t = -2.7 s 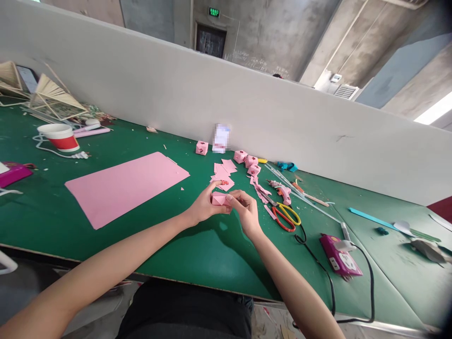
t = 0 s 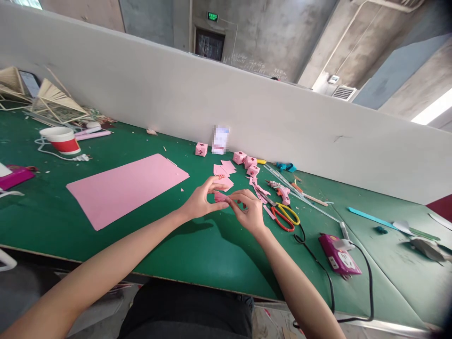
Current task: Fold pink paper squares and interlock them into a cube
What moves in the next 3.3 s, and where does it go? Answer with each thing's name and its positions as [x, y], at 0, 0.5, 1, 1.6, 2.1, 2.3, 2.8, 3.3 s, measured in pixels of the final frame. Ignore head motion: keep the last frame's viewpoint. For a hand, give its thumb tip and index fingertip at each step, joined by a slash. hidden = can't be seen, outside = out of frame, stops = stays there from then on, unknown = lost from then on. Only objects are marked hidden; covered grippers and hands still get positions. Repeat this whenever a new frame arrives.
folded pink paper square: [221, 198] [223, 203] [222, 205] [223, 205] [224, 207] [225, 206] [225, 205] [225, 210]
left hand: [229, 205]/[224, 178] [227, 198]/[221, 179] [227, 201]/[222, 186] [225, 198]/[214, 186] [225, 199]/[215, 191] [227, 199]/[217, 189] [226, 199]/[218, 184] [225, 201]/[220, 187]

